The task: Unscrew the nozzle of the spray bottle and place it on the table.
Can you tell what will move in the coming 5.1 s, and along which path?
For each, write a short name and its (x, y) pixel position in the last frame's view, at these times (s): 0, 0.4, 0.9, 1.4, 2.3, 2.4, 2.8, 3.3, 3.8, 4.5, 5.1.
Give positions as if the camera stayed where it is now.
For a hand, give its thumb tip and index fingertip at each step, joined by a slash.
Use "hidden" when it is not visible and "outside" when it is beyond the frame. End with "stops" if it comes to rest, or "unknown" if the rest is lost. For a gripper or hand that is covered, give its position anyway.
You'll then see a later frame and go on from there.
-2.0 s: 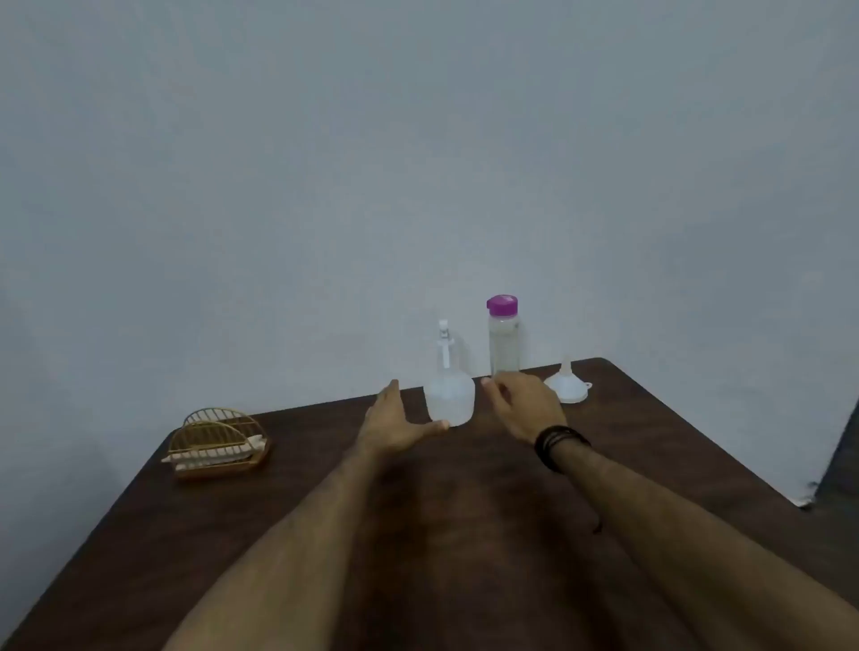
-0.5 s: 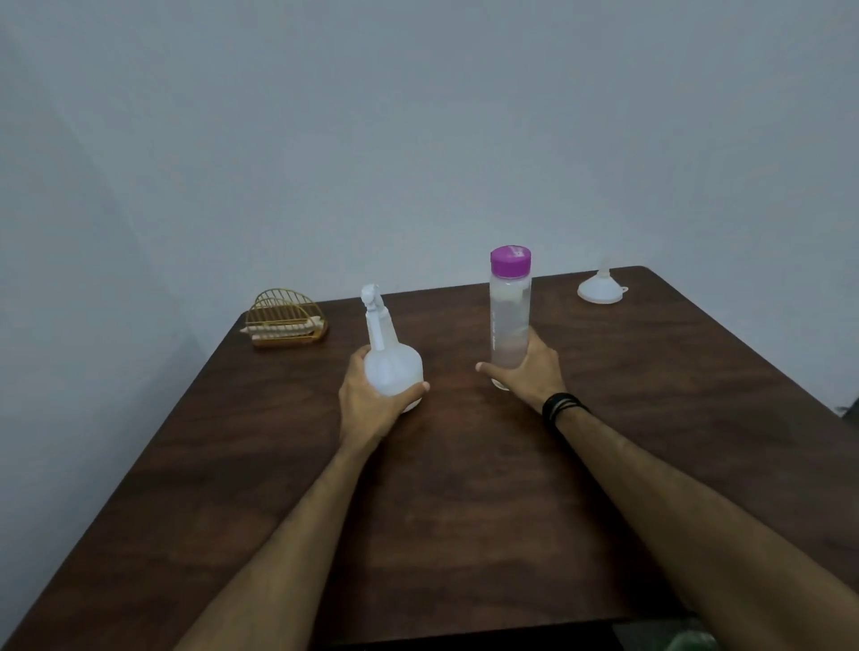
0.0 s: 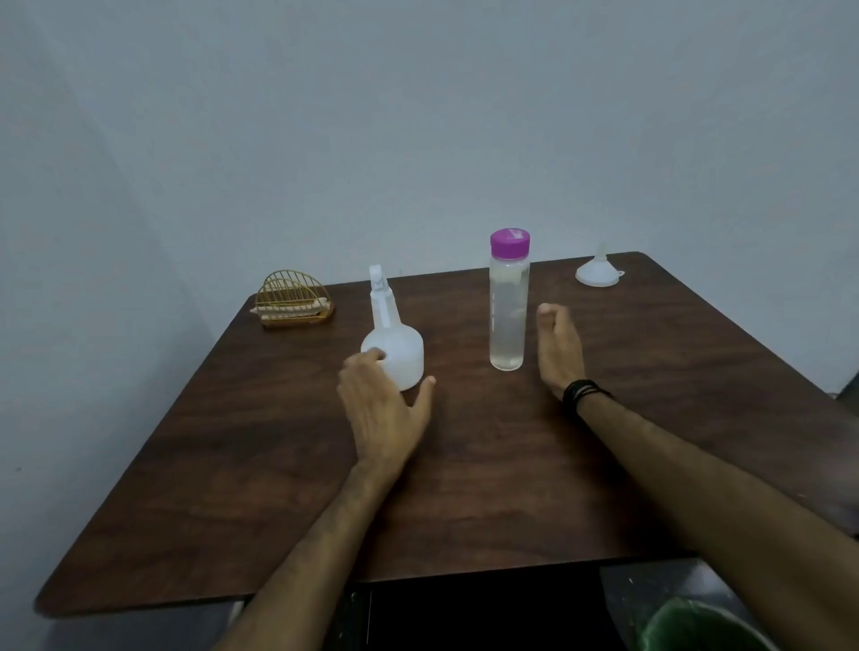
white spray nozzle with tube: (378, 282) (378, 282) (378, 282) (378, 282) (378, 282) (378, 282) (378, 282) (382, 290) (397, 276) (380, 237) (125, 57)
white plastic funnel: (599, 271) (599, 271) (599, 271) (589, 280) (585, 338) stops
left hand: (433, 382)/(381, 353) (590, 420)/(571, 371) (605, 383)/(579, 341) (605, 384)/(578, 343) (478, 398)/(481, 386) (436, 389)/(437, 388) (357, 318)/(354, 305) (389, 300)/(396, 293) (389, 308)/(390, 299) (385, 263)/(372, 266) (182, 89)/(196, 108)
right hand: (539, 304)/(535, 311) (575, 342)/(606, 324) (582, 280)/(631, 263) (571, 287)/(592, 276) (523, 354)/(538, 347) (481, 364)/(492, 354) (374, 369)/(408, 314) (379, 378)/(397, 320) (381, 377)/(399, 323) (383, 377)/(404, 321) (385, 381)/(407, 319)

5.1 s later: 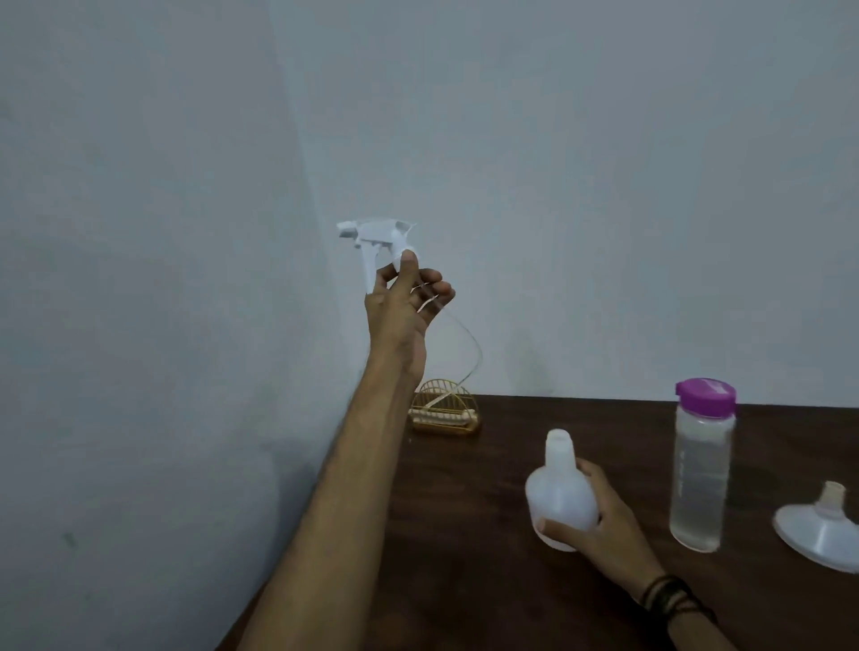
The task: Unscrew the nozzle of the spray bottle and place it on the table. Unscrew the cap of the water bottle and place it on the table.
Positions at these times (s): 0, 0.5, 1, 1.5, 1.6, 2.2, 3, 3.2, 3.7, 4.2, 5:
white spray nozzle with tube: (383, 238) (464, 417) (483, 493) stops
clear water bottle: (701, 479) (701, 479) (701, 479) (701, 479) (701, 479) (702, 473) (707, 481) (708, 478) (712, 481) (715, 480) (716, 472)
purple bottle cap: (706, 396) (706, 396) (706, 396) (706, 396) (706, 396) (713, 395) (709, 402) (712, 397) (714, 399) (723, 391) (638, 371)
left hand: (411, 253)/(416, 264) (479, 441)/(479, 446) (491, 490)/(449, 483) (659, 396)/(621, 377) (715, 404)/(670, 361) (754, 421)/(669, 404) (697, 435)/(736, 385) (737, 428)/(712, 358) (703, 430)/(747, 377) (775, 404)/(695, 373) (659, 377)/(630, 347)
right hand: (539, 530)/(567, 458) (541, 530)/(572, 462) (544, 528)/(576, 459) (674, 485)/(750, 463) (680, 495)/(753, 459) (675, 500)/(711, 462) (679, 504)/(713, 464) (679, 503)/(715, 464) (680, 504)/(716, 465) (678, 505)/(714, 467) (688, 498)/(756, 462)

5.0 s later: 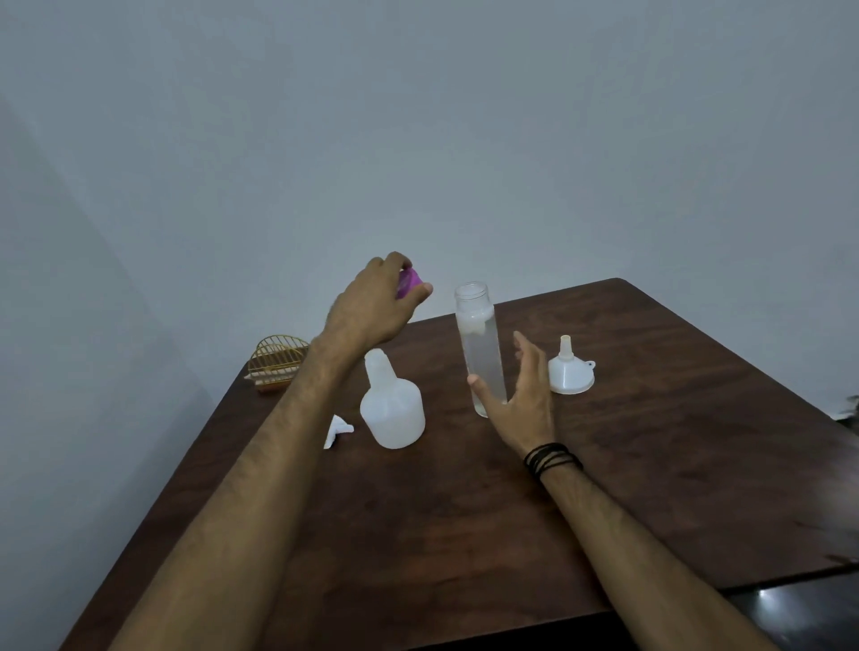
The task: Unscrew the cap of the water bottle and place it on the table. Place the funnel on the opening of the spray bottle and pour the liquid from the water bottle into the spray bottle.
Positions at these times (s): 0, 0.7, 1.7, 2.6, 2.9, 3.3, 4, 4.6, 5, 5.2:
white spray bottle body: (392, 408) (392, 408) (399, 413) (408, 405) (405, 404) (406, 403) (409, 407) (407, 408) (412, 417) (412, 417)
purple bottle cap: (408, 282) (266, 464) (263, 483) stops
white plastic funnel: (569, 372) (569, 372) (569, 372) (537, 392) (535, 404) (459, 378) (388, 328) (384, 336) stops
left hand: (428, 284)/(408, 263) (282, 477)/(266, 454) (409, 368)/(371, 356) (417, 384)/(389, 381) (417, 384)/(389, 381) (416, 387)/(395, 383) (421, 391)/(402, 382) (422, 388)/(387, 369) (417, 340)/(359, 317) (414, 332)/(365, 313)
right hand: (471, 376)/(513, 335) (415, 439)/(422, 385) (471, 386)/(510, 351) (538, 370)/(548, 361) (540, 430)/(552, 395) (455, 408)/(465, 333) (379, 360)/(394, 316) (436, 324)/(480, 292) (434, 353)/(477, 306) (443, 348)/(471, 317)

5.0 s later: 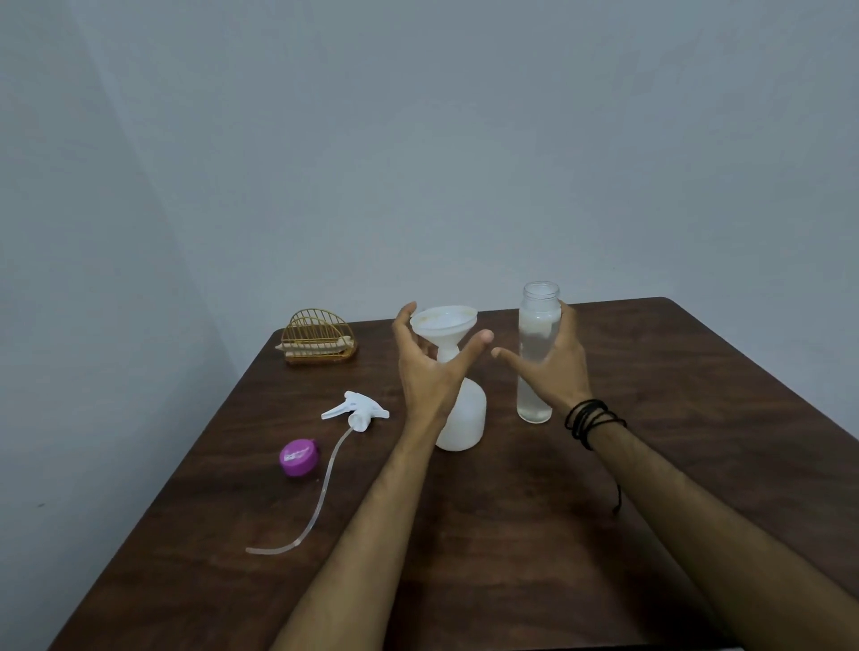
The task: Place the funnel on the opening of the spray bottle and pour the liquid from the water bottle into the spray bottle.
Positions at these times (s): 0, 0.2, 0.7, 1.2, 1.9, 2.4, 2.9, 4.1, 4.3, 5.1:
clear water bottle: (537, 349) (534, 348) (527, 342) (513, 328) (528, 309) (536, 305) (545, 298) (552, 291) (554, 291) (560, 284)
right hand: (493, 349)/(542, 307) (501, 345)/(533, 318) (493, 342)/(524, 314) (499, 340)/(505, 303) (522, 323)/(504, 290) (527, 321)/(505, 285) (533, 312)/(506, 279) (541, 304)/(509, 271) (543, 304)/(509, 269) (548, 296)/(510, 261)

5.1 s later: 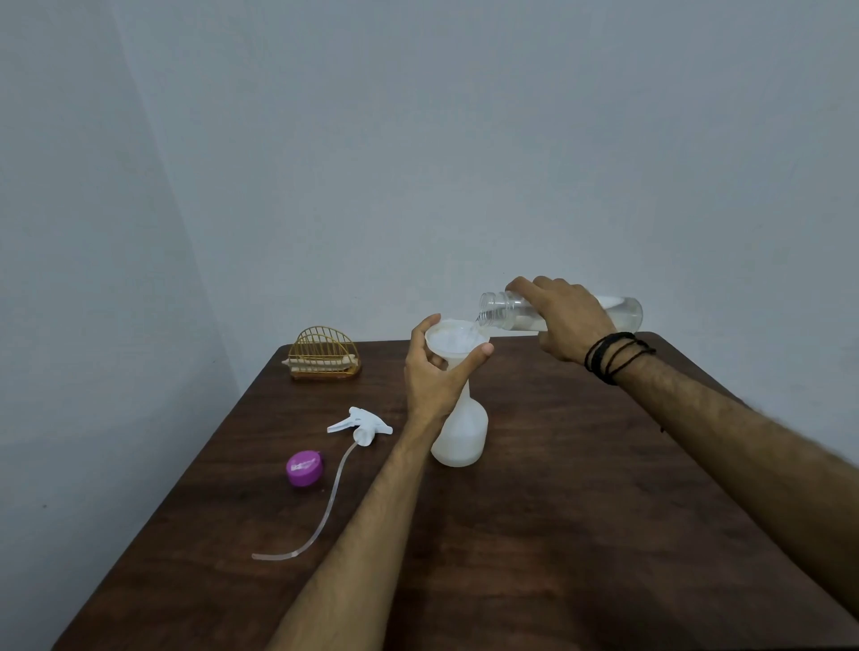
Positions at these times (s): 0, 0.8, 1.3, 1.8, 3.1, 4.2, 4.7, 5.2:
clear water bottle: (560, 313) (561, 308) (562, 306) (563, 304) (563, 301) (563, 298) stops

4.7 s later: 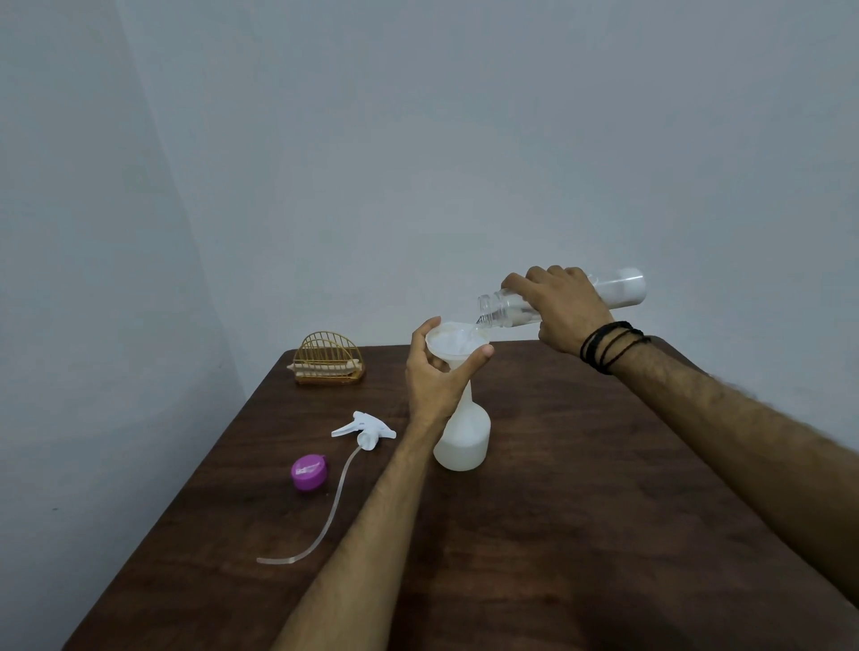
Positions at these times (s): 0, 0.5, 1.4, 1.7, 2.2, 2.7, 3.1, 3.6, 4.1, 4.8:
clear water bottle: (562, 298) (564, 296) (556, 287) (551, 280) (547, 284) (541, 352) (561, 375) (569, 375) stops
white plastic funnel: (456, 342) (458, 342) (457, 342) (456, 343) (457, 344) (457, 348) (459, 349) (460, 350) (460, 350) (505, 366)
left hand: (487, 346)/(440, 318) (488, 347)/(439, 317) (489, 347)/(440, 317) (488, 346)/(439, 318) (488, 348)/(441, 319) (489, 355)/(442, 326) (493, 362)/(441, 329) (485, 405)/(434, 357) (476, 431)/(448, 396) (476, 429)/(447, 396)
right hand: (551, 315)/(515, 288) (553, 313)/(515, 286) (549, 302)/(504, 287) (543, 290)/(500, 281) (543, 297)/(494, 286) (508, 363)/(521, 325) (524, 375)/(550, 344) (532, 378)/(586, 352) (439, 396)/(459, 369) (498, 390)/(518, 338)

